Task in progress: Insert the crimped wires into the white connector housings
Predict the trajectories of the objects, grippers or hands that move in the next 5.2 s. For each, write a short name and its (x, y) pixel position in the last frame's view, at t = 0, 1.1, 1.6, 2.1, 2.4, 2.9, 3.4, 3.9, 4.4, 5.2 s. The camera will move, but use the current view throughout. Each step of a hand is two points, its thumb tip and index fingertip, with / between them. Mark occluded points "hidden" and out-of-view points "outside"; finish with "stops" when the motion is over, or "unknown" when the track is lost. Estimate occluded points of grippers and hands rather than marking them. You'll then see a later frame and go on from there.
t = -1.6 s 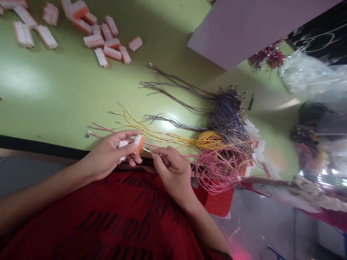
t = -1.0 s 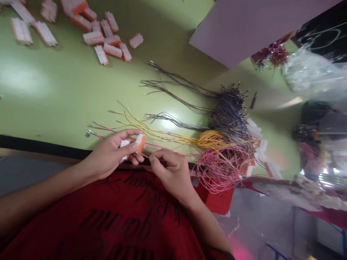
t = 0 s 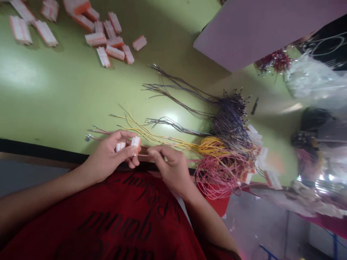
white and orange connector housing: (136, 145) (147, 130) (153, 133) (157, 134) (157, 135) (156, 135) (155, 135) (156, 136) (158, 140) (159, 140)
white and orange connector housing: (120, 147) (132, 131) (140, 132) (143, 133) (143, 134) (142, 133) (142, 133) (142, 135) (145, 138) (147, 138)
pink crimped wire: (146, 155) (159, 144) (180, 162) (167, 150) (169, 151) (177, 163) (177, 164) (178, 165) (182, 170) (181, 168)
yellow crimped wire: hidden (191, 139) (167, 131) (167, 135) (167, 134) (165, 134) (163, 133) (163, 135) (165, 138) (175, 145)
left hand: (142, 146)/(136, 140) (150, 130)/(150, 123) (159, 133)/(157, 127) (161, 133)/(159, 127) (161, 133)/(160, 128) (161, 135)/(160, 129) (161, 136)/(160, 130) (160, 138)/(160, 132) (163, 140)/(161, 134) (164, 139)/(163, 126)
right hand: (153, 147)/(148, 154) (159, 146)/(155, 141) (170, 133)/(169, 136) (172, 137)/(166, 139) (172, 133)/(168, 139) (168, 133)/(166, 139) (164, 132)/(162, 137) (163, 133)/(163, 138) (166, 135)/(165, 141) (191, 124)/(186, 126)

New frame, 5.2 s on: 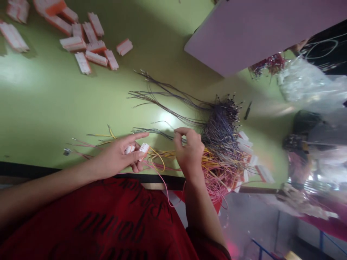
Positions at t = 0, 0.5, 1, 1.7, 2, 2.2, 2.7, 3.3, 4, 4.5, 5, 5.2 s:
white and orange connector housing: (144, 151) (148, 142) (147, 137) (147, 137) (147, 139) (147, 139) (148, 138) (149, 140) (149, 137) (145, 133) stops
white and orange connector housing: (130, 149) (135, 141) (134, 138) (134, 137) (134, 138) (134, 137) (134, 137) (134, 138) (134, 136) (131, 133) stops
pink crimped wire: (164, 182) (172, 180) (172, 176) (167, 176) (168, 178) (169, 178) (169, 177) (168, 178) (168, 175) (167, 167) (172, 177) (171, 173)
yellow crimped wire: (159, 157) hidden hidden hidden hidden hidden hidden hidden (160, 152) (163, 138) hidden hidden
gray crimped wire: (169, 126) (159, 143) (159, 138) (156, 137) (155, 138) (156, 138) (155, 137) (156, 139) (156, 134) (160, 131) hidden hidden
brown crimped wire: hidden hidden hidden hidden hidden hidden hidden hidden hidden (177, 104) (158, 133) (157, 133)
left hand: (147, 152)/(149, 134) (155, 143)/(154, 134) (153, 138)/(152, 131) (154, 137)/(153, 132) (155, 140)/(153, 134) (154, 140)/(154, 134) (154, 140)/(154, 133) (154, 143)/(154, 134) (152, 139)/(152, 131) (150, 133)/(149, 127) (152, 134)/(149, 126) (151, 131)/(149, 126)
right hand: (178, 133)/(174, 134) (159, 145)/(154, 145) (163, 140)/(158, 141) (158, 137)/(153, 141) (158, 138)/(153, 144) (158, 139)/(154, 144) (157, 138)/(155, 140) (157, 139)/(156, 142) (162, 132)/(159, 136) (189, 117)/(186, 117) (158, 135)/(153, 136) (161, 135)/(156, 137)

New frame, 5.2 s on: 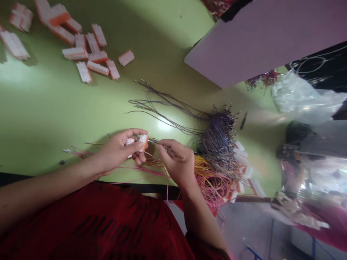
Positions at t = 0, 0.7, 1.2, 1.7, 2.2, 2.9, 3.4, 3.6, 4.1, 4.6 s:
white and orange connector housing: (143, 142) (147, 144) (147, 145) (149, 147) (145, 142) (143, 141) (146, 142) (146, 143) (149, 144) (151, 146)
pink crimped wire: (168, 186) (170, 188) (166, 191) (169, 195) (169, 185) (167, 180) (169, 183) (168, 184) (169, 192) (169, 194)
yellow crimped wire: hidden hidden hidden hidden (164, 166) (162, 149) (163, 149) hidden hidden hidden
purple crimped wire: hidden hidden hidden hidden hidden (215, 114) (208, 134) (157, 150) stops
left hand: (150, 142)/(147, 135) (153, 144)/(149, 138) (153, 148)/(150, 140) (154, 148)/(152, 138) (153, 143)/(149, 134) (151, 143)/(147, 134) (150, 143)/(148, 133) (152, 143)/(149, 133) (152, 143)/(151, 134) (155, 147)/(151, 136)
right hand: (159, 146)/(155, 147) (159, 146)/(154, 151) (154, 144)/(151, 154) (156, 148)/(155, 153) (163, 135)/(161, 142) (220, 113)/(219, 111) (210, 134)/(205, 133) (162, 148)/(157, 149) (160, 147)/(155, 152) (159, 149)/(156, 156)

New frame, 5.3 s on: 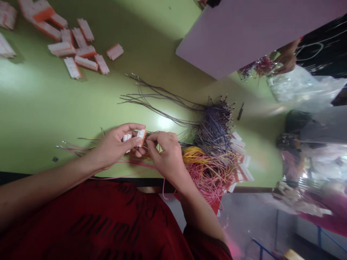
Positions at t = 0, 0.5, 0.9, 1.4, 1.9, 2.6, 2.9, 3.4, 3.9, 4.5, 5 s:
white and orange connector housing: (141, 136) (141, 136) (286, 204) (262, 206) stops
white and orange connector housing: (127, 137) (129, 137) (121, 142) (101, 151) (85, 146) (110, 156) (111, 150) (114, 157) (115, 161) (109, 170) (119, 169)
pink crimped wire: hidden hidden hidden hidden (157, 168) (136, 167) (136, 169) (124, 170) (121, 174) (117, 179) (133, 196)
left hand: (146, 138)/(145, 129) (147, 137)/(146, 128) (136, 134)/(139, 122) (102, 133)/(104, 130) (86, 148)/(92, 134) (113, 155)/(115, 146) (115, 152)/(115, 141) (116, 159)/(116, 146) (120, 165)/(119, 151) (117, 172)/(111, 161) (123, 176)/(128, 159)
right hand: (149, 139)/(146, 143) (150, 139)/(147, 144) (256, 171)/(266, 157) (200, 189)/(196, 176) (165, 172)/(158, 171) (140, 167)/(137, 172) (141, 173)/(134, 176) (128, 171)/(121, 175) (124, 173)/(121, 181) (122, 176)/(117, 184) (156, 162)/(151, 165)

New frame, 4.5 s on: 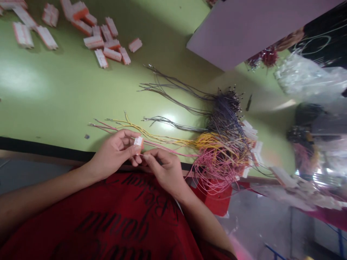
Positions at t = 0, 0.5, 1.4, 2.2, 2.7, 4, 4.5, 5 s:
white and orange connector housing: (138, 144) (144, 147) (157, 158) (141, 147) (131, 145) (155, 139) stops
pink crimped wire: (144, 155) (159, 170) (164, 186) (165, 187) (161, 183) (173, 164) stops
yellow crimped wire: hidden (162, 149) (170, 149) (168, 148) (221, 132) (164, 137) stops
left hand: (146, 145)/(138, 138) (149, 151)/(150, 140) (157, 160)/(170, 155) (147, 139)/(150, 142) (141, 131)/(141, 142) (161, 134)/(158, 132) (160, 137)/(156, 134) (165, 140)/(159, 135)
right hand: (148, 151)/(144, 159) (175, 143)/(171, 146) (175, 147)/(170, 148) (180, 139)/(178, 141) (221, 130)/(214, 132) (167, 139)/(163, 140) (168, 139)/(167, 142) (164, 138)/(164, 143)

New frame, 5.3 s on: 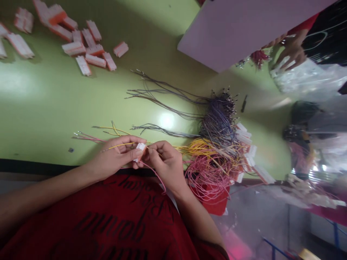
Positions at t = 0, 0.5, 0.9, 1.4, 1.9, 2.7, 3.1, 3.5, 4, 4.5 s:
white and orange connector housing: (140, 152) (139, 150) (141, 147) (143, 149) (144, 140) (144, 140) (145, 141) (146, 142) (146, 134) (145, 132)
pink crimped wire: (159, 178) (161, 175) (163, 171) (167, 173) (165, 165) (164, 168) (165, 170) (167, 172) (171, 159) (170, 157)
yellow crimped wire: (148, 147) (157, 148) (163, 151) (166, 152) hidden hidden hidden hidden (159, 134) (158, 133)
gray crimped wire: hidden hidden (178, 125) (176, 126) (157, 139) (150, 138) (152, 138) (154, 139) (163, 126) (161, 126)
left hand: (148, 150)/(144, 144) (148, 148)/(143, 143) (151, 144)/(145, 141) (154, 145)/(148, 143) (151, 135)/(149, 132) (152, 137)/(148, 133) (153, 138)/(149, 133) (153, 140)/(150, 135) (154, 130)/(149, 128) (153, 129)/(149, 127)
right hand: (149, 147)/(150, 152) (165, 136)/(159, 140) (188, 130)/(183, 130) (176, 128)/(172, 131) (160, 139)/(157, 143) (152, 137)/(150, 143) (153, 138)/(150, 144) (155, 138)/(152, 144) (175, 110)/(171, 112) (175, 109)/(171, 113)

